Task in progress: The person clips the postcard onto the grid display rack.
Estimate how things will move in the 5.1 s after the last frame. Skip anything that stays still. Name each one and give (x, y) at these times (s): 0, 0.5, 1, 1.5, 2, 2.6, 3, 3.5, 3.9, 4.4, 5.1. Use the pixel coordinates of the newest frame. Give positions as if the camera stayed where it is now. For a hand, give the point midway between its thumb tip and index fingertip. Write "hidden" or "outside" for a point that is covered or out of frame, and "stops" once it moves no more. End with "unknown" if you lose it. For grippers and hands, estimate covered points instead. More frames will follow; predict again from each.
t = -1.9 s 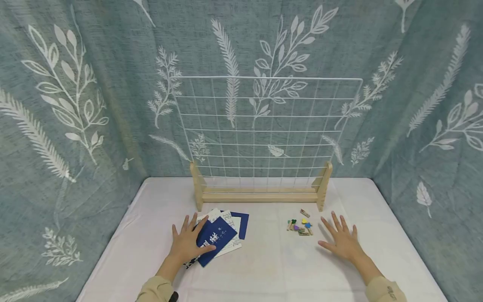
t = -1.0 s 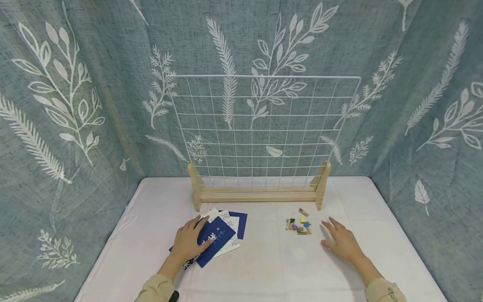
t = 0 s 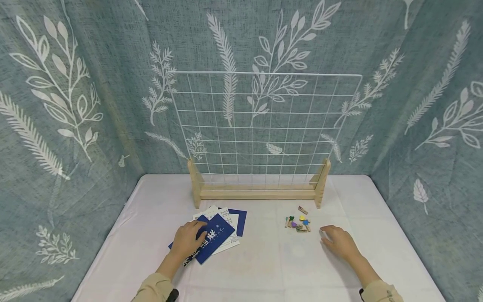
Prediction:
navy postcard with large white characters: (198, 237) (198, 237) (198, 237) (198, 237) (198, 237) (196, 236) (196, 234) (194, 234) (196, 235) (198, 229) (200, 224)
left hand: (199, 226) (198, 229) (192, 231) (184, 234) (185, 239) (185, 239) (182, 234) (178, 228) (178, 230) (174, 225) (176, 220)
right hand: (310, 232) (307, 232) (303, 235) (298, 232) (294, 233) (291, 233) (293, 233) (295, 234) (296, 234) (298, 235) (298, 230)

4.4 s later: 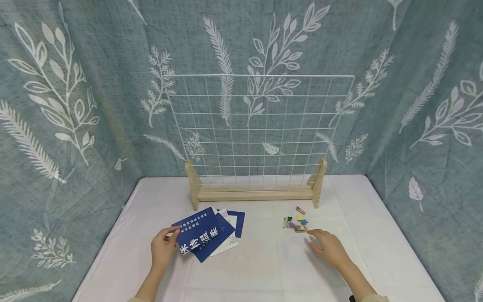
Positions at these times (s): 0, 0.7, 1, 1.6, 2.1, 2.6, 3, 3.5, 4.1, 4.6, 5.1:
navy postcard with large white characters: (196, 231) (198, 226) (201, 229) (204, 231) (211, 230) (214, 229) (214, 230) (212, 230) stops
left hand: (172, 227) (174, 222) (178, 222) (186, 228) (195, 230) (199, 230) (198, 229) (195, 230) stops
right hand: (295, 235) (296, 230) (298, 222) (300, 221) (299, 219) (296, 220) (297, 222) (297, 219) (294, 221) (294, 223) (298, 220)

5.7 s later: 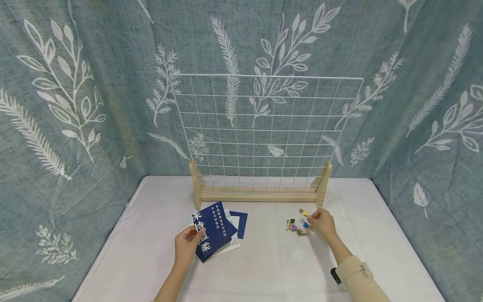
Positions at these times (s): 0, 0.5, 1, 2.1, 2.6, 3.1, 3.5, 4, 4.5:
navy postcard with large white characters: (211, 228) (212, 227) (214, 227) (214, 220) (213, 219) (213, 220) (212, 216) (211, 208) (211, 185)
wooden clip with a yellow heart: (305, 214) (302, 203) (296, 200) (284, 202) (282, 206) (283, 209) (283, 213) stops
left hand: (196, 227) (196, 226) (198, 226) (199, 218) (197, 217) (197, 219) (196, 214) (196, 205) (195, 185)
right hand: (299, 217) (293, 206) (287, 202) (279, 205) (275, 207) (273, 210) (269, 214) stops

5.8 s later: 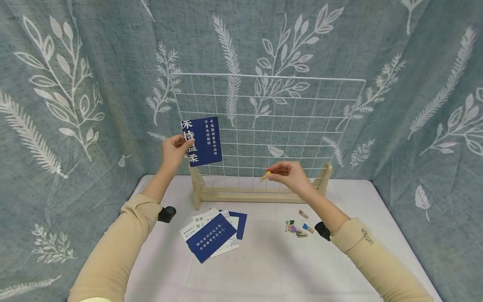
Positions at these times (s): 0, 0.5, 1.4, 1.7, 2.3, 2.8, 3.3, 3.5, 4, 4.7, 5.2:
navy postcard with large white characters: (202, 142) (202, 131) (197, 113) (197, 112) (199, 106) stops
wooden clip with a yellow heart: (266, 174) (252, 145) (229, 101) (225, 93) (222, 86) (219, 88) stops
left hand: (185, 142) (183, 130) (177, 113) (177, 109) (180, 106) (180, 104) stops
right hand: (257, 173) (242, 143) (220, 100) (217, 92) (216, 84) (212, 87) (213, 90) (215, 91) (215, 93) (222, 96) (222, 100)

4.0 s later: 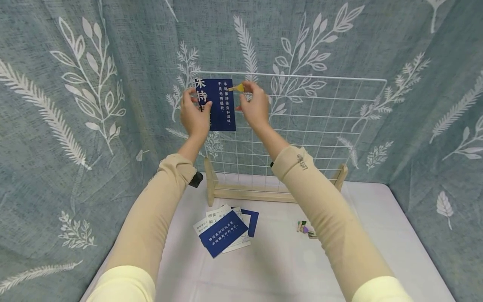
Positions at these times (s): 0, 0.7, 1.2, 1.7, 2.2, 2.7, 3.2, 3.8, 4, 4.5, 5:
left hand: (195, 96) (195, 96) (197, 99) (200, 102) (204, 105) (213, 114) (217, 128) (234, 153) (238, 161) (246, 177) (245, 193)
right hand: (233, 91) (239, 94) (239, 98) (240, 102) (240, 111) (242, 118) (249, 130) (255, 153) (257, 162) (258, 179) (264, 193)

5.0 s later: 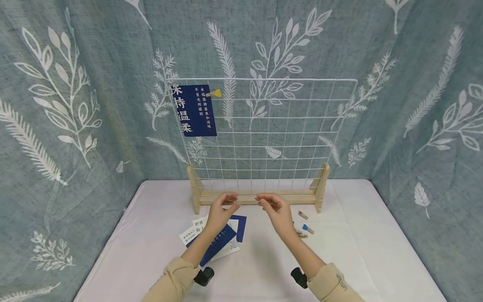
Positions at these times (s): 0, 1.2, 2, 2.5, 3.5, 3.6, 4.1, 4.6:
left hand: (230, 198) (206, 216) (205, 227) (202, 234) (198, 235) stops
right hand: (249, 196) (280, 214) (291, 218) (288, 222) (275, 230) (275, 231) (276, 236) (275, 238)

